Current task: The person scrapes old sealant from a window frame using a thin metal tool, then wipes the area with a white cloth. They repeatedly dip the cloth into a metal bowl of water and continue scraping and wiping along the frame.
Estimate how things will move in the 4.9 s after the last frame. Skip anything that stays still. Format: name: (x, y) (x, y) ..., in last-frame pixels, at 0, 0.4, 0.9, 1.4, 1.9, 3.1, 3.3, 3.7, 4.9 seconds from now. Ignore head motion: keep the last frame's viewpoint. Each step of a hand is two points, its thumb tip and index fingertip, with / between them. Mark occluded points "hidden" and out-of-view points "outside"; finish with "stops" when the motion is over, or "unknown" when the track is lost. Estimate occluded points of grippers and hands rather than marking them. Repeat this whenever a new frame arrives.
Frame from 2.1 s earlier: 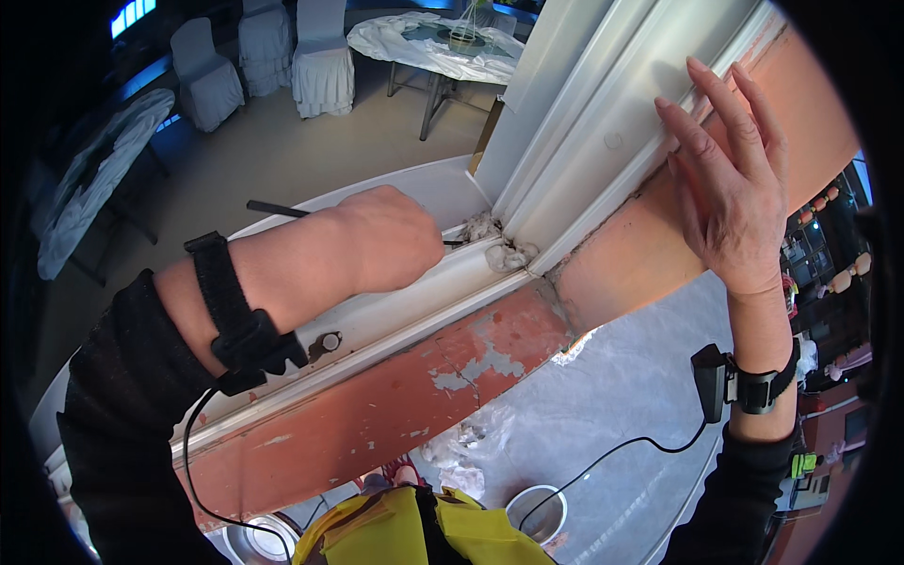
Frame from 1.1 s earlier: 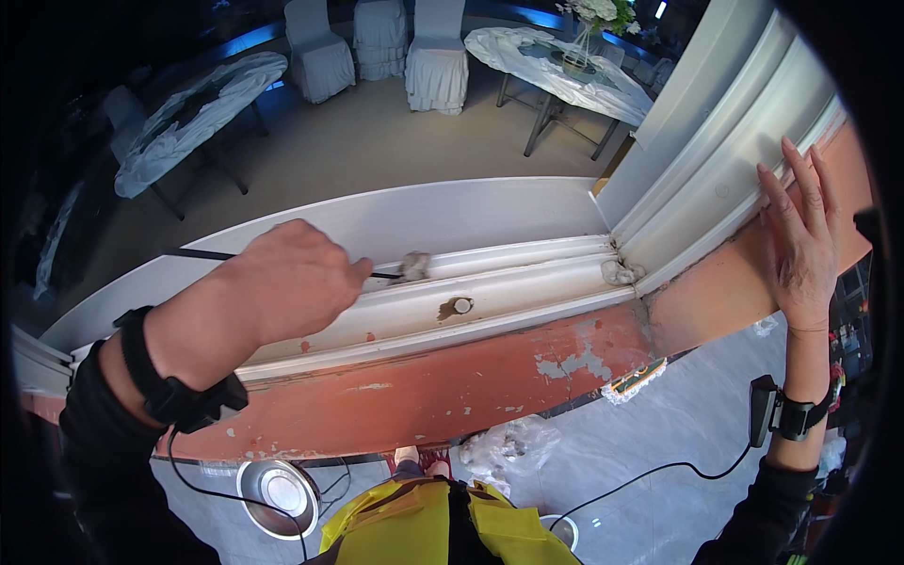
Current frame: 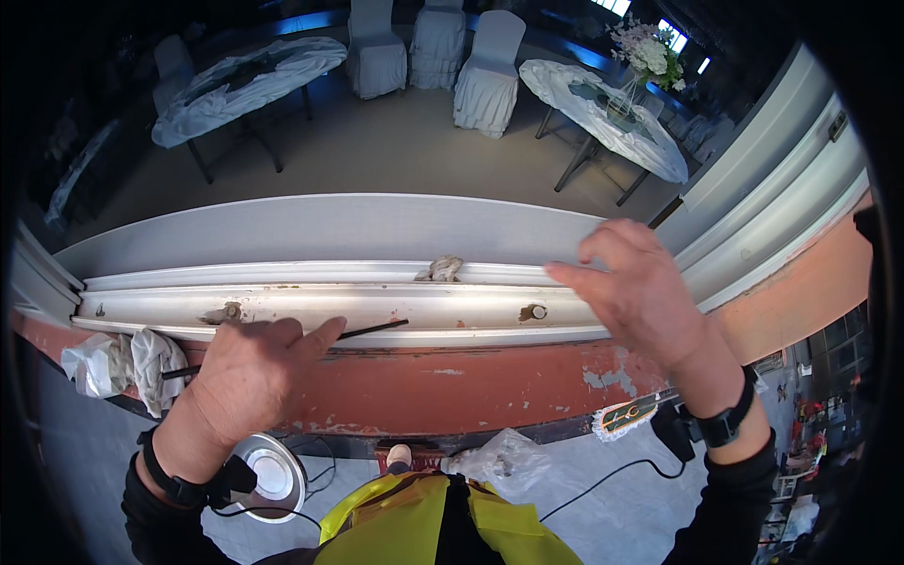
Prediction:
thin dark metal rod: (285, 347) (248, 442) (256, 440) (329, 401) (302, 372) (335, 415) (338, 420) (342, 428) (343, 437)
small dirty tissue wad: (444, 268) (450, 261) (456, 252) (620, 434) (551, 493) hidden hidden hidden hidden
small dirty tissue wad: (656, 307) (656, 307) (656, 307) (656, 307) hidden hidden hidden (656, 303) (536, 324)
left hand: (293, 367)/(326, 320) (261, 445)/(269, 411) (266, 447)/(279, 414) (314, 409)/(333, 383) (296, 383)/(303, 353) (321, 421)/(341, 393) (326, 427)/(343, 399) (331, 425)/(343, 401) (330, 436)/(348, 410)
right hand: (602, 289)/(568, 272) (455, 266)/(427, 273) (486, 252)/(462, 245) (614, 449)/(617, 426) (548, 499)/(558, 492) (654, 312)/(655, 312) (657, 310)/(657, 310) (659, 299)/(653, 293) (554, 320)/(544, 318)

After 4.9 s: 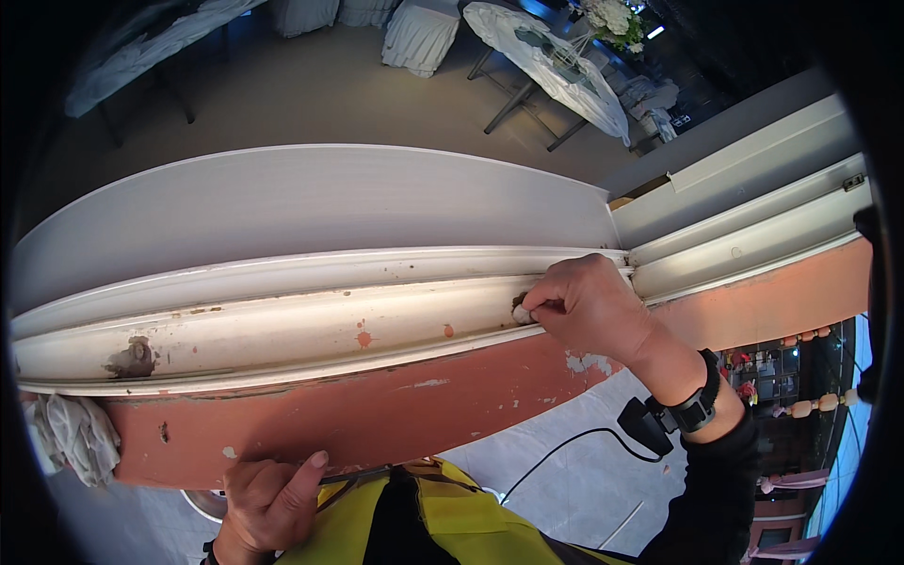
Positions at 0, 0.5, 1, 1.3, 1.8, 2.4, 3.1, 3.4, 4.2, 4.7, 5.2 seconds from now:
small dirty tissue wad: (524, 312) (412, 336) (254, 303) (429, 268) (470, 264) (367, 259) (310, 272) (459, 263) (571, 259) hidden hidden
left hand: (300, 477)/(319, 453) (314, 472)/(328, 445) (318, 475)/(332, 441) (324, 474)/(330, 444) (299, 472)/(319, 446) (304, 471)/(323, 449) (314, 473)/(328, 445) (308, 472)/(324, 447) (295, 475)/(311, 450) (299, 478)/(320, 457) (301, 485)/(331, 470)
right hand: (543, 306)/(533, 305) (439, 323)/(427, 325) (298, 291)/(282, 291) (453, 293)/(428, 282) (491, 283)/(473, 281) (398, 267)/(400, 250) (360, 268)/(353, 272) (497, 265)/(490, 266) (598, 265)/(572, 262) (634, 266)/(617, 261) (611, 259)/(625, 264)

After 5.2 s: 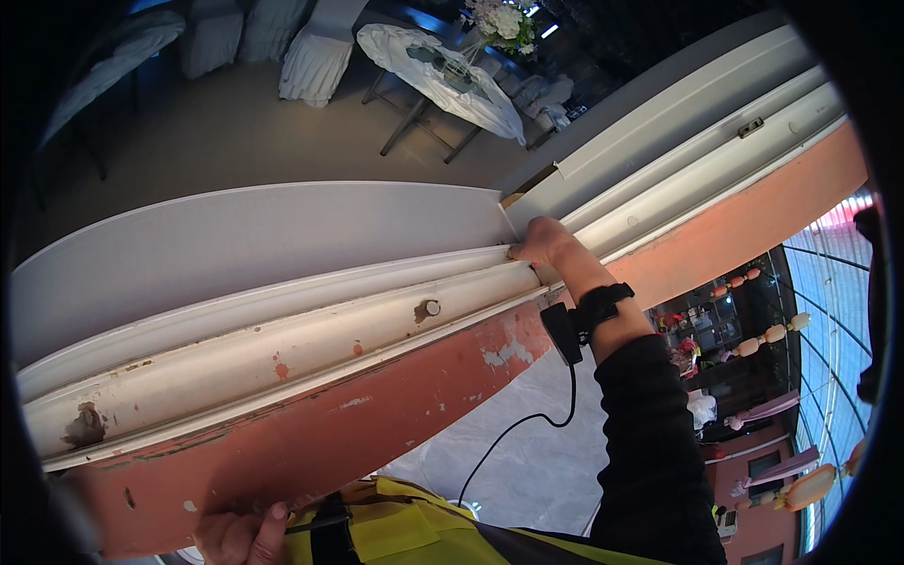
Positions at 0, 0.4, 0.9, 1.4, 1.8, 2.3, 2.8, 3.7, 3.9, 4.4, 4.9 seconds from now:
thin dark metal rod: (287, 530) (291, 532) (289, 529) (283, 524) (268, 520) (210, 537) (203, 528) (106, 551) hidden hidden hidden
small dirty tissue wad: hidden hidden hidden (511, 251) (546, 324) (475, 440) hidden hidden hidden hidden hidden
left hand: (261, 525)/(283, 503) (263, 525)/(284, 503) (256, 528)/(272, 505) (257, 527)/(266, 495) (257, 519)/(259, 494) (212, 529)/(194, 501) (215, 528)/(187, 491) (109, 535)/(86, 520) unknown
right hand: (511, 254)/(527, 256) (512, 253)/(526, 249) (511, 250)/(524, 242) (521, 244)/(534, 251) (561, 328)/(547, 319) (480, 441)/(475, 444) (469, 451)/(474, 444) (486, 344)/(489, 329) stops

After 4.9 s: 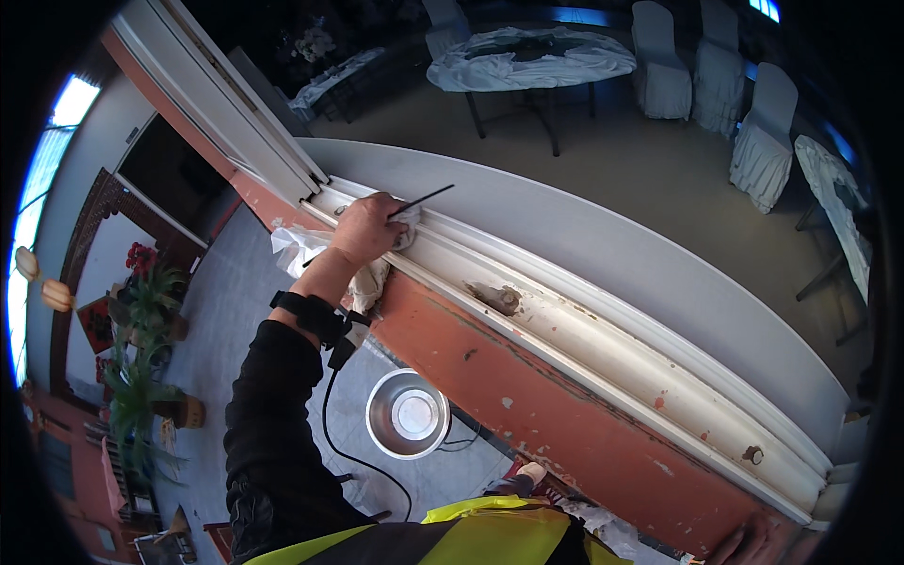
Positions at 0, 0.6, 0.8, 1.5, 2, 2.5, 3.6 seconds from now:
thin dark metal rod: (381, 219) (404, 237) (524, 308) (651, 374) (670, 390) (625, 290) (831, 425)
crumpled white cloth: (397, 226) (422, 235) (557, 287) (688, 376) (707, 397) (627, 319) (814, 451)
left hand: (406, 231)/(410, 211) (419, 242)/(430, 224) (525, 307)/(556, 279) (656, 383)/(693, 362) (676, 394)/(714, 379) (633, 319)/(653, 312) (826, 439)/(824, 432)

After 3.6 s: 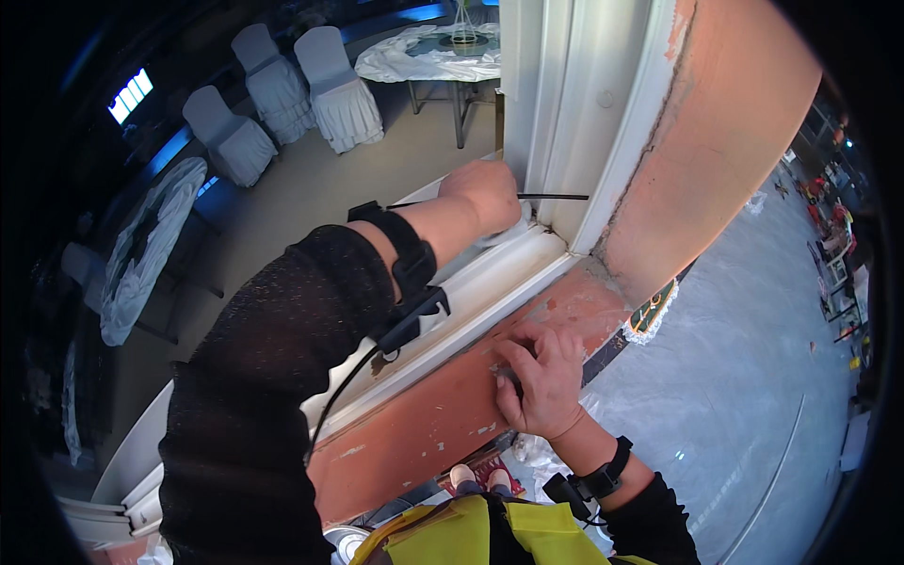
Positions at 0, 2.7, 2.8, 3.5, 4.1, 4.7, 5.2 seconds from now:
thin dark metal rod: (487, 196) (235, 425) (246, 418) (422, 278) (505, 222) (447, 222) (455, 275)
crumpled white cloth: (506, 226) (251, 419) (268, 414) (420, 321) (528, 256) (454, 260) (495, 274)
left hand: (495, 209)/(494, 206) (240, 433)/(239, 419) (252, 424)/(250, 412) (432, 300)/(431, 298) (514, 238)/(513, 235) (468, 236)/(449, 218) (483, 277)/(475, 248)
right hand: (508, 377)/(505, 348) (516, 360)/(513, 338) (516, 360)/(513, 338) (511, 371)/(507, 353) (508, 374)/(503, 357) (510, 374)/(504, 355) (508, 365)/(530, 318)

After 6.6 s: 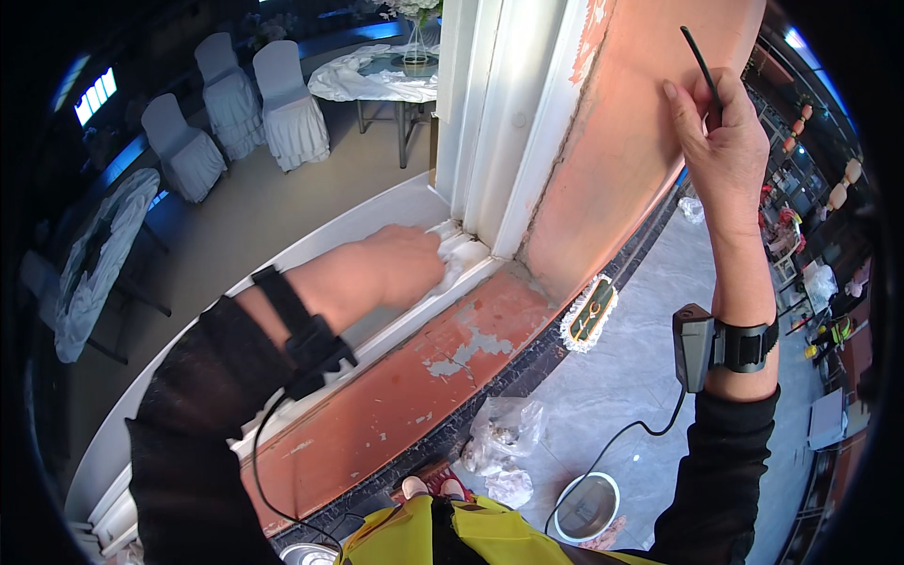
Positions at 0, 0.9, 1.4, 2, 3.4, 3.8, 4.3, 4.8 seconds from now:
crumpled white cloth: (455, 258) (473, 244) (470, 243) (456, 250) (431, 235) (372, 257) (437, 231) (446, 225)
left hand: (412, 283)/(420, 280) (451, 261)/(464, 251) (440, 265)/(476, 257) (433, 283)/(424, 282) (413, 243)/(423, 246) (348, 265)/(378, 263) (417, 245)/(413, 227) (430, 242)/(422, 222)

